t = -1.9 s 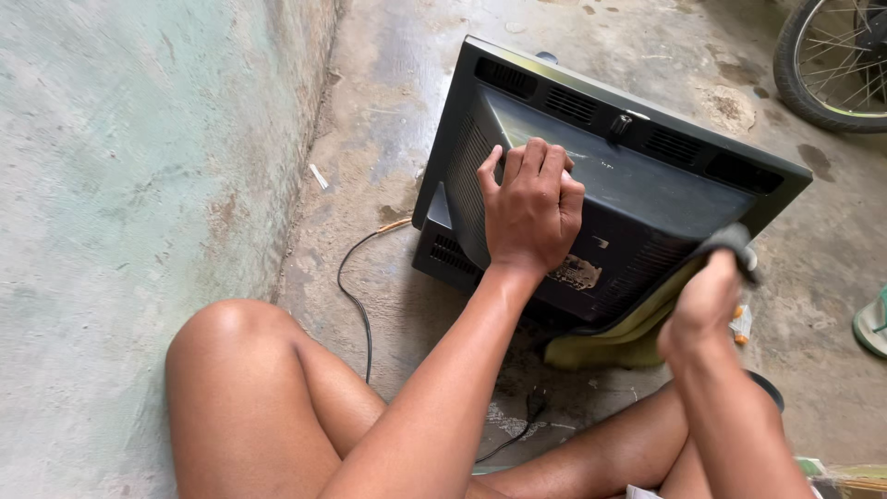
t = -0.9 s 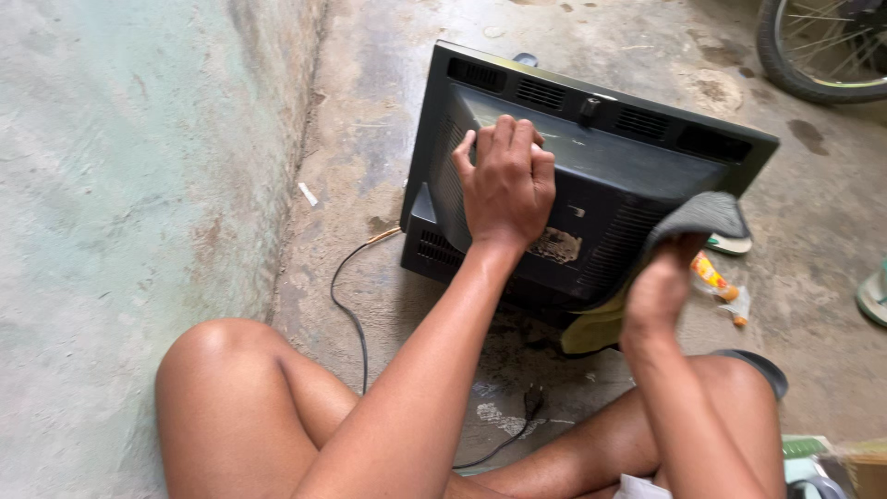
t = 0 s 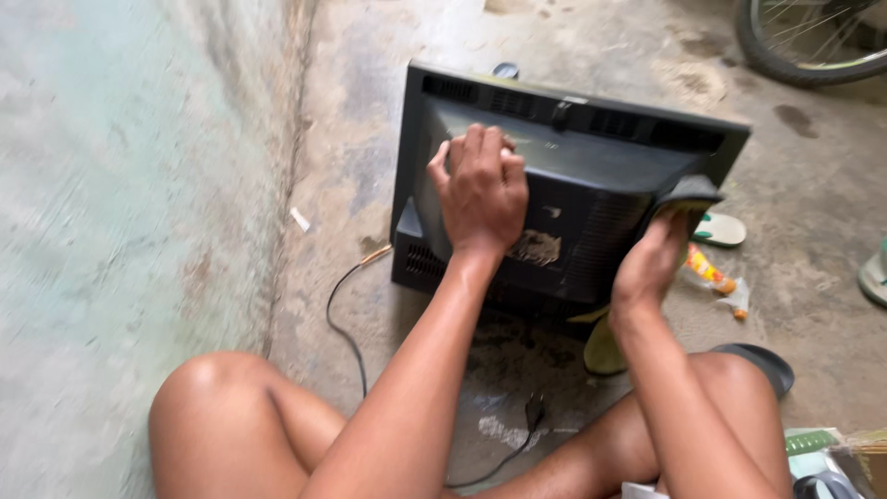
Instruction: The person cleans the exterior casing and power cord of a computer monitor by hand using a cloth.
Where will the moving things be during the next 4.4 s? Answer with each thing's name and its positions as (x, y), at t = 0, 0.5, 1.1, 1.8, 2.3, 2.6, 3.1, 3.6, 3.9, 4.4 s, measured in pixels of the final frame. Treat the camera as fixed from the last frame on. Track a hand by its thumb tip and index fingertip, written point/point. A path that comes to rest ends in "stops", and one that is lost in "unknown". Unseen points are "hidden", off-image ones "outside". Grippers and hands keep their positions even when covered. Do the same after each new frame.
black CRT monitor: (554, 201) (580, 206) (580, 217) (569, 212) (578, 211) (573, 208) (576, 203) (582, 203) stops
green and gray cloth: (651, 243) (645, 291) (640, 291) (622, 301) (660, 275) (646, 283) (641, 304) (644, 249) (651, 255) (679, 302)
left hand: (504, 147)/(510, 150) (513, 151)/(515, 157) (507, 159)/(510, 163) (499, 162)/(502, 166) (512, 154)/(512, 159) (508, 151)/(510, 154) (506, 159)/(513, 157) (512, 153)/(514, 156) (516, 151)/(519, 151) (506, 152)/(512, 151)
right hand: (676, 206)/(678, 192) (686, 212)/(648, 208) (661, 234)/(643, 241) (628, 269)/(636, 265) (651, 235)/(648, 227) (645, 244)/(647, 244) (644, 252)/(650, 252) (655, 238)/(658, 246) (676, 242)/(675, 247) (665, 248)/(671, 252)

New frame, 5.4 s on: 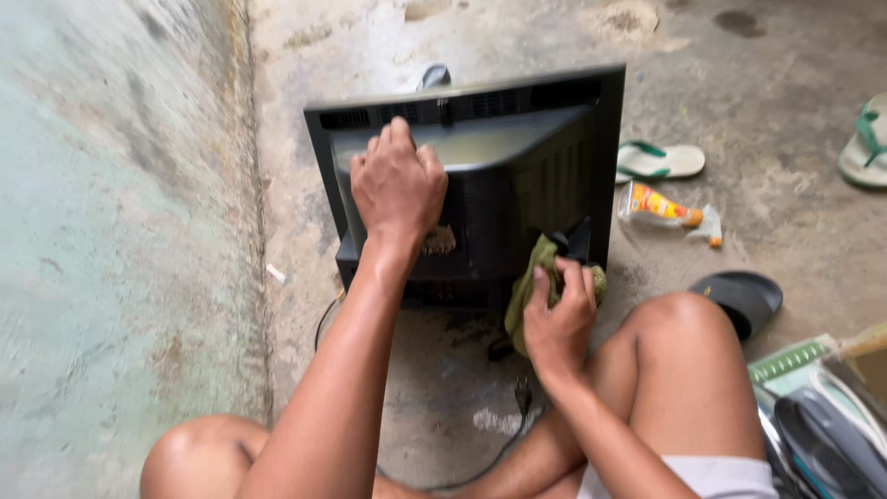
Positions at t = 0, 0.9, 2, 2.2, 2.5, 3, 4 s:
black CRT monitor: (466, 191) (458, 188) (445, 187) (445, 190) (448, 187) (404, 188) (426, 185)
green and gray cloth: (543, 284) (509, 253) (595, 205) (609, 151) (609, 89) (409, 132) (566, 84)
left hand: (421, 144)/(407, 138) (417, 151)/(408, 146) (406, 159)/(402, 155) (409, 161)/(404, 155) (412, 150)/(414, 155) (376, 159)/(338, 156) (387, 159)/(372, 147)
right hand: (539, 265)/(554, 261) (513, 244)/(519, 233) (587, 173)/(601, 161) (575, 104)/(573, 85) (515, 114)/(501, 96) (390, 144)/(384, 131) (484, 99)/(478, 79)

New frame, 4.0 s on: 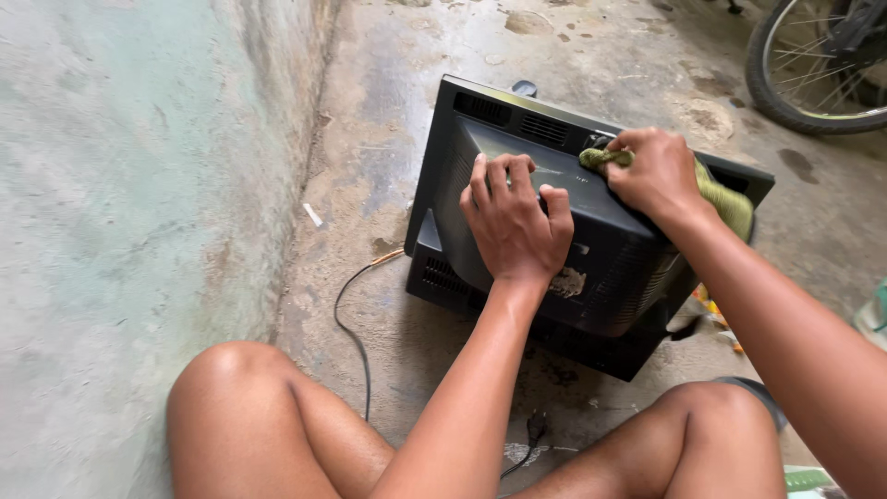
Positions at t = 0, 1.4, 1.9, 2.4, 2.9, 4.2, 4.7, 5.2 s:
green and gray cloth: (693, 187) (687, 211) (681, 172) (680, 212) (647, 312) (590, 296) (559, 234) (540, 218)
left hand: (544, 188)/(527, 170) (541, 159)/(530, 159) (539, 166)/(526, 161) (541, 137)/(524, 141) (548, 140)/(535, 144) (538, 156)/(525, 161) (508, 165)/(532, 124) (525, 148)/(525, 132)
right hand: (610, 166)/(610, 146) (632, 166)/(641, 153) (578, 173)/(585, 187) (669, 217)/(688, 207) (628, 275)/(652, 263) (611, 262)/(625, 250) (555, 188)/(567, 156) (550, 172)/(578, 153)

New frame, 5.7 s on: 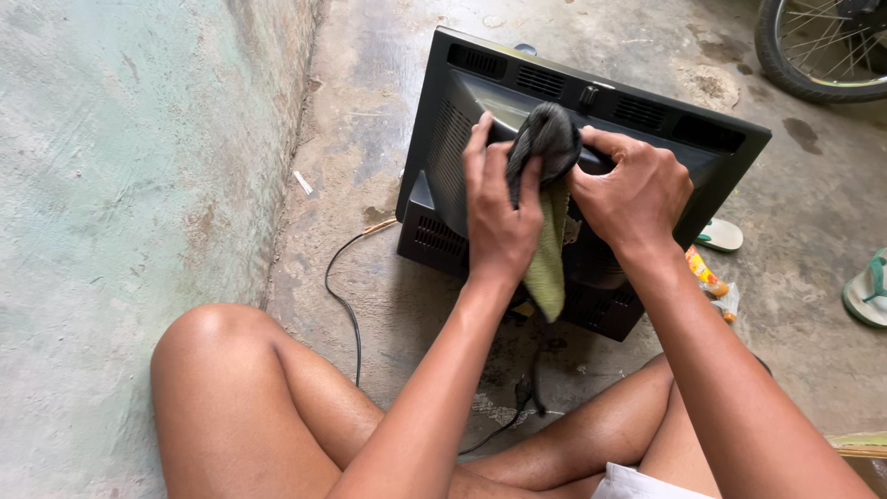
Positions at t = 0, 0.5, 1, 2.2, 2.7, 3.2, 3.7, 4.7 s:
green and gray cloth: (546, 194) (452, 241) (439, 238) (420, 186) (393, 181) (395, 179) (395, 180) (441, 108)
left hand: (535, 155)/(528, 153) (425, 213)/(408, 193) (445, 180)/(447, 189) (446, 136)/(428, 132) (431, 131)/(430, 127) (445, 130)/(436, 122) (442, 127)/(433, 118) (483, 81)/(477, 83)
right hand: (559, 149)/(588, 132) (578, 131)/(583, 142) (586, 141)/(583, 144) (587, 159)/(578, 161) (593, 153)/(586, 155) (584, 161)/(581, 160) (587, 157)/(580, 158) (585, 166)/(579, 169)

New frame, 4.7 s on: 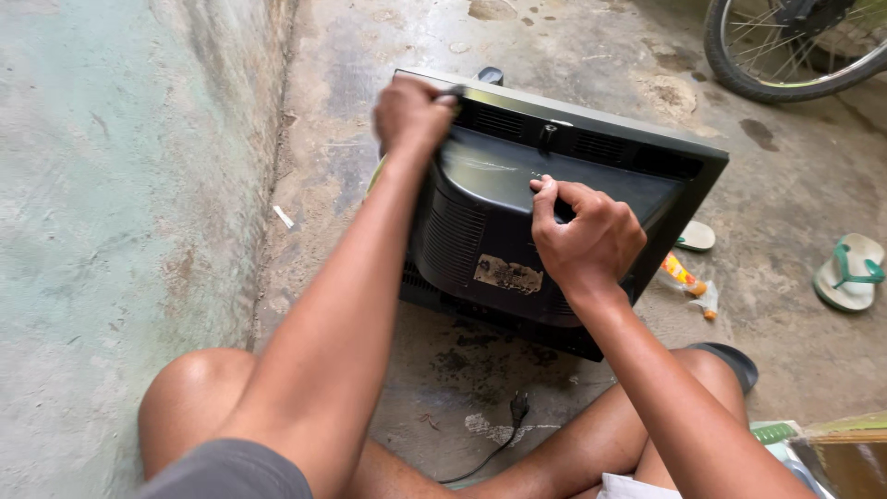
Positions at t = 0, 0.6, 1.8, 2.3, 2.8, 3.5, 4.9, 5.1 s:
black CRT monitor: (543, 211) (555, 216) (548, 218) (551, 223) (555, 224) (551, 217) (541, 211) (537, 210)
green and gray cloth: (409, 132) (527, 151) (512, 173) (589, 176) (606, 169) (600, 166) (602, 174) (582, 188)
left hand: (448, 104)/(442, 106) (530, 206)/(481, 157) (540, 270)/(438, 152) (541, 268)/(501, 200) (553, 256)/(496, 184) (551, 235)/(497, 173) (548, 218)/(499, 160) (539, 180)/(495, 153)
right hand: (549, 183)/(545, 185) (539, 191)/(568, 175) (527, 207)/(535, 172) (595, 196)/(620, 188) (613, 184)/(626, 168) (618, 177)/(618, 166) (610, 171)/(597, 158) (551, 235)/(558, 190)

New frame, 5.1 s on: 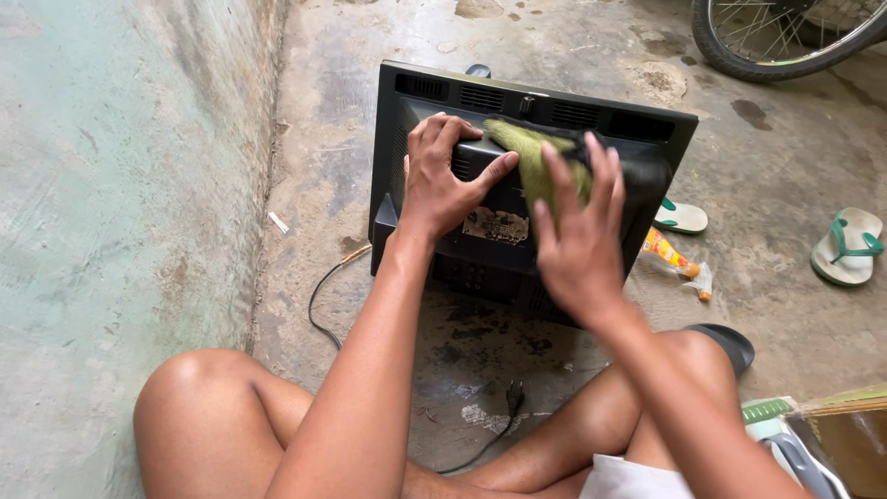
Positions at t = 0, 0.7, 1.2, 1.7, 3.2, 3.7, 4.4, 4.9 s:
green and gray cloth: (561, 166) (553, 221) (574, 195) (589, 241) (602, 235) (598, 227) (604, 196) (652, 293)
left hand: (520, 162)/(477, 139) (456, 110)/(486, 128) (486, 140)/(468, 150) (475, 150)/(467, 154) (474, 164)/(478, 156) (473, 161)/(478, 156) (479, 154)/(483, 154) (483, 156)/(485, 155)
right hand: (535, 215)/(538, 170) (516, 253)/(515, 202) (567, 220)/(602, 185) (615, 220)/(625, 211) (624, 212)/(631, 203) (622, 206)/(632, 193) (613, 195)/(627, 184) (643, 270)/(667, 264)

